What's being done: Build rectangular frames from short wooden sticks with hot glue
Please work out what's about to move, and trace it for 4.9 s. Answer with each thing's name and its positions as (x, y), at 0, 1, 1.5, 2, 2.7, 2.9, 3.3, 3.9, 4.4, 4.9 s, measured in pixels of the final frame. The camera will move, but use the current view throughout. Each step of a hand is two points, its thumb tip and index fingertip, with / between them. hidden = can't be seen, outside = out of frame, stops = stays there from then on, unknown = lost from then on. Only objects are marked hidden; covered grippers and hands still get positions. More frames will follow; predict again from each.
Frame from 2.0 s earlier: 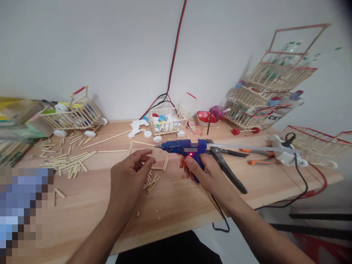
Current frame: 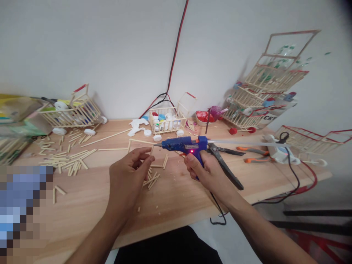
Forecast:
blue hot glue gun: (188, 147) (218, 157) (276, 150) (267, 151) (263, 151) (262, 151) (258, 149) (262, 151) stops
rectangular wooden stick frame: (143, 150) (139, 148) (143, 148) (138, 148) (132, 147) (130, 148) (131, 148) (134, 149) (141, 161) (141, 159)
left hand: (154, 156)/(152, 148) (152, 154)/(148, 151) (157, 152)/(152, 155) (152, 153)/(147, 151) (145, 150)/(143, 149) (145, 150)/(142, 149) (143, 146)/(140, 146) (146, 147)/(143, 145) (116, 154)/(119, 148) (132, 138)/(134, 141)
right hand: (187, 155)/(190, 166) (232, 150)/(221, 177) (292, 142)/(275, 154) (264, 154)/(270, 163) (258, 159)/(273, 171) (259, 157)/(273, 168) (262, 144)/(261, 143) (144, 159)/(150, 154) (148, 156)/(149, 155) (147, 154)/(149, 153)

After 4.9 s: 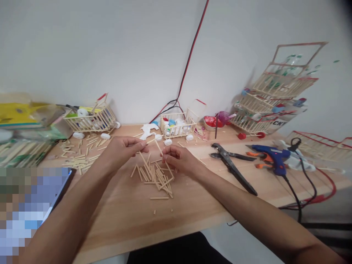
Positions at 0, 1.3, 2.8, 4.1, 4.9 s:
left hand: (149, 142)/(149, 145) (150, 148)/(148, 150) (151, 149)/(148, 150) stops
right hand: (162, 157)/(163, 156) (161, 158)/(156, 157) (162, 158)/(157, 158) stops

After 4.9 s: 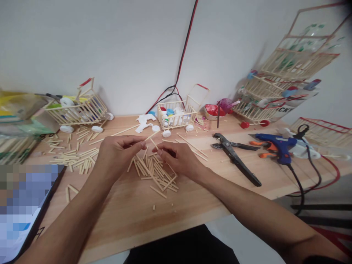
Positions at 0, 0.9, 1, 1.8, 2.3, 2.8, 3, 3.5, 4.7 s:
rectangular wooden stick frame: (157, 162) (155, 172) (154, 174) (151, 172) (157, 163) (157, 170) (157, 170) (155, 170) (157, 168)
left hand: (148, 143)/(148, 143) (152, 149)/(152, 147) (153, 149)/(153, 148) (137, 135)/(141, 139) (126, 165)/(126, 171) (143, 145)/(143, 145) (148, 144)/(150, 145) (150, 149)/(152, 150) (143, 151)/(142, 155)
right hand: (160, 152)/(153, 153) (168, 141)/(166, 140) (168, 142)/(167, 143) (167, 142)/(168, 147) (173, 136)/(175, 143) (170, 140)/(170, 145) (170, 140)/(170, 146) (170, 141)/(169, 146) (172, 139)/(173, 144)

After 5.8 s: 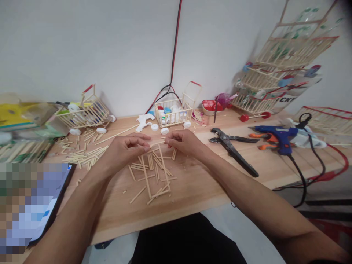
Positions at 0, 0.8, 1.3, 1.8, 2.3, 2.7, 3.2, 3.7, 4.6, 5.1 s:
rectangular wooden stick frame: (155, 171) (157, 167) (159, 161) (159, 161) (158, 164) (156, 167) (159, 158) (161, 163) (162, 166) (160, 166)
left hand: (151, 148)/(150, 148) (138, 144)/(136, 146) (152, 149)/(153, 149) (138, 155)/(145, 157) (133, 145)/(135, 147) (152, 138)/(152, 141) (149, 140)/(148, 146) (151, 143)/(151, 147) stops
right hand: (166, 141)/(167, 146) (169, 139)/(171, 144) (170, 135)/(173, 141) (171, 135)/(174, 140) (170, 137)/(174, 142) (167, 138)/(169, 143) (164, 136)/(164, 142) (160, 146)/(157, 148) (159, 149)/(156, 152) (162, 142)/(160, 150)

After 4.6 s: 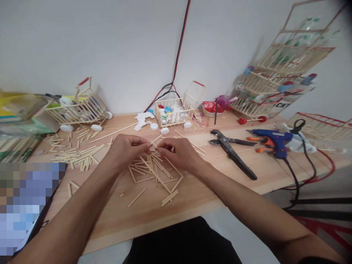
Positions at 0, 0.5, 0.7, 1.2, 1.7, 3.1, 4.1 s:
rectangular wooden stick frame: (162, 167) (160, 167) (153, 165) (150, 165) (150, 166) (151, 169) (148, 168)
left hand: (153, 145)/(152, 149) (153, 145)/(151, 148) (147, 143)/(145, 146) (143, 143)/(141, 150) (142, 146)/(143, 149) (144, 148)/(145, 149) (142, 145)/(142, 146)
right hand: (160, 149)/(157, 153) (163, 143)/(160, 151) (172, 138)/(169, 140) (173, 152)/(174, 153) (142, 147)/(145, 145) (158, 144)/(162, 150) (153, 146)/(156, 151)

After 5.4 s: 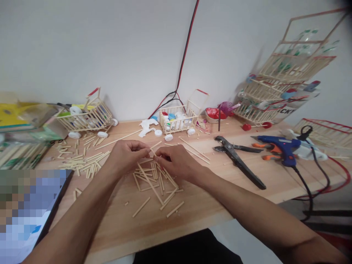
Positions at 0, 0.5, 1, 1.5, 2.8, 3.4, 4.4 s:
rectangular wooden stick frame: (157, 176) (158, 176) (152, 170) (151, 172) (147, 155) (145, 149) (162, 166)
left hand: (151, 151)/(152, 154) (152, 152)/(152, 153) (145, 145)/(144, 147) (145, 146)/(144, 148) (132, 137)/(131, 137) (130, 135)/(128, 135) (153, 144)/(152, 148)
right hand: (156, 157)/(157, 164) (156, 158)/(157, 164) (170, 138)/(170, 147) (178, 139)/(176, 143) (174, 182)/(179, 188) (170, 174)/(157, 179) (160, 151)/(159, 155)

